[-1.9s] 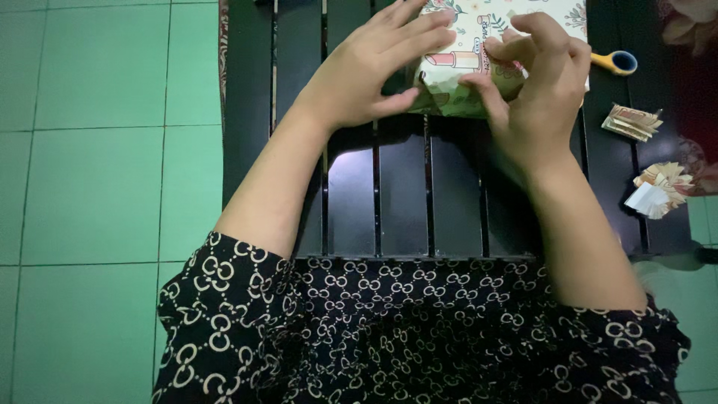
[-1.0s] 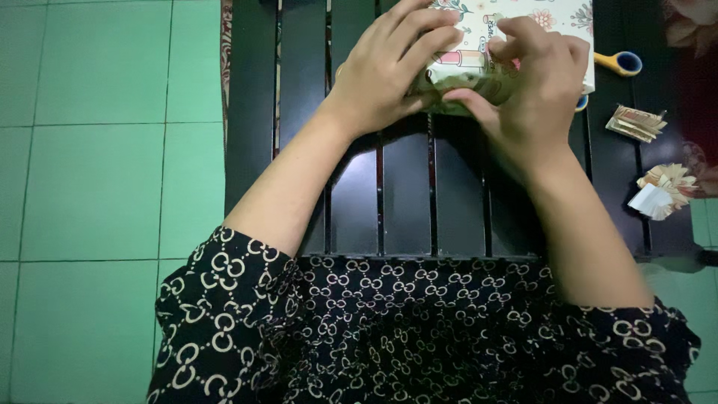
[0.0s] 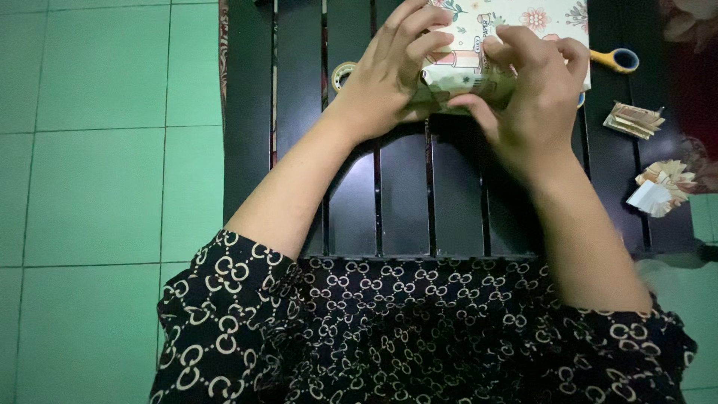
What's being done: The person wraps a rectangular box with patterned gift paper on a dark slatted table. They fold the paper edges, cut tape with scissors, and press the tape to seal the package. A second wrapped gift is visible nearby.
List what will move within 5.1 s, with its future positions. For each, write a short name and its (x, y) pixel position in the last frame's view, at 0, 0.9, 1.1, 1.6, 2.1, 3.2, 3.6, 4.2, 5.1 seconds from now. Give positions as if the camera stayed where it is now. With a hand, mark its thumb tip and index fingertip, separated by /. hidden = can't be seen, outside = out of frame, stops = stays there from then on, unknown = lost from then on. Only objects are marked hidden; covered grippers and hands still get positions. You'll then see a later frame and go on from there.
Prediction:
left hand: (440, 108)/(441, 41) (445, 105)/(444, 46) (447, 105)/(445, 45) (439, 90)/(449, 37) (433, 90)/(446, 35) (438, 87)/(447, 38) (437, 87)/(446, 34) (436, 91)/(445, 43) (425, 108)/(442, 48)
right hand: (458, 103)/(511, 42) (467, 98)/(507, 57) (464, 102)/(505, 56) (466, 95)/(504, 43) (460, 149)/(473, 107) (448, 100)/(454, 101) (449, 96)/(458, 96) (446, 99)/(462, 106) (446, 143)/(474, 156)

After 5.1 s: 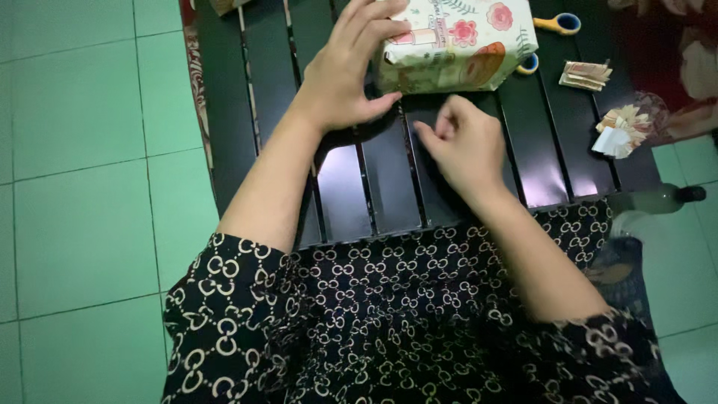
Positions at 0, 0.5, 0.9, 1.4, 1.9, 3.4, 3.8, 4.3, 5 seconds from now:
left hand: (396, 94)/(402, 32) (404, 78)/(397, 29) (412, 90)/(398, 23) (404, 83)/(397, 27) (402, 86)/(396, 27) (400, 83)/(399, 21) (401, 84)/(399, 21) (401, 84)/(397, 23) (490, 65)/(514, 49)
right hand: (421, 125)/(450, 133) (461, 139)/(484, 146) (463, 73)/(539, 6) (468, 96)/(516, 23) (495, 79)/(517, 26) (497, 72)/(509, 65) (492, 89)/(513, 55) (493, 85)/(504, 74) (486, 97)/(493, 84)

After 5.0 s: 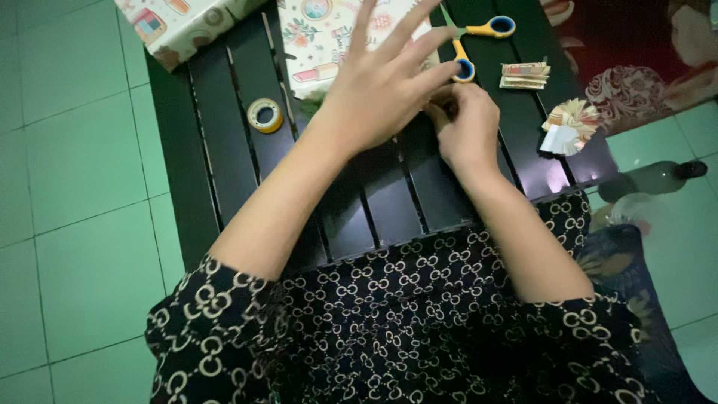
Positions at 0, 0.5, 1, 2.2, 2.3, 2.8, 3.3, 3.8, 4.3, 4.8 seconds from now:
yellow-handled scissors: (464, 31) (464, 31) (464, 31) (464, 31) (464, 31) (464, 31) (479, 2) outside (255, 3) (257, 18)
yellow tape roll: (265, 116) (265, 116) (265, 116) (265, 116) (265, 116) (265, 116) (243, 77) (262, 64) (274, 72) (281, 76)
left hand: (416, 85)/(434, 67) (425, 76)/(435, 61) (400, 102)/(423, 28) (324, 114)/(327, 48) (325, 112)/(324, 51) (291, 133)/(259, 77) (260, 85)/(233, 54) (262, 86)/(244, 43) (278, 96)/(241, 42) (287, 98)/(243, 60)
right hand: (433, 109)/(436, 97) (430, 110)/(437, 107) (439, 102)/(444, 82) (418, 101)/(443, 89) (420, 99)/(443, 89) (474, 59)/(504, 15) (510, 28)/(529, 28) (279, 73)/(288, 25) (289, 70)/(299, 37) (295, 72)/(313, 39)

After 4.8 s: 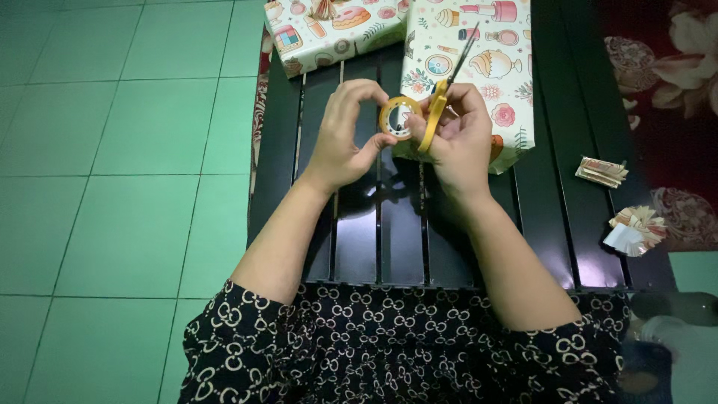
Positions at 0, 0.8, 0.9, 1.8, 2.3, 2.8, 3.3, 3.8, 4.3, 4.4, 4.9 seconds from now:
yellow-handled scissors: (444, 88) (449, 85) (456, 84) (457, 97) (461, 94) (420, 122) (425, 131) (447, 130) (436, 110) (433, 106) (481, 94)
yellow tape roll: (401, 118) (390, 114) (394, 116) (402, 100) (392, 112) (398, 118) (403, 124) (411, 114) (419, 104) (413, 99) (422, 112)
left hand: (401, 137)/(378, 98) (374, 123)/(401, 97) (376, 130)/(399, 93) (382, 110)/(382, 86) (385, 128)/(398, 92) (382, 121)/(391, 105) (405, 139)/(400, 110) (415, 119)/(415, 98) (402, 115)/(399, 103) (396, 114)/(394, 104) (402, 117)/(413, 87)
right hand: (413, 118)/(439, 96) (411, 115)/(427, 91) (413, 113)/(423, 89) (414, 115)/(440, 96) (409, 121)/(429, 90) (395, 134)/(418, 113) (410, 141)/(429, 126) (432, 140)/(432, 131) (431, 132)/(435, 119) (427, 127)/(436, 108) (433, 113)/(461, 86)

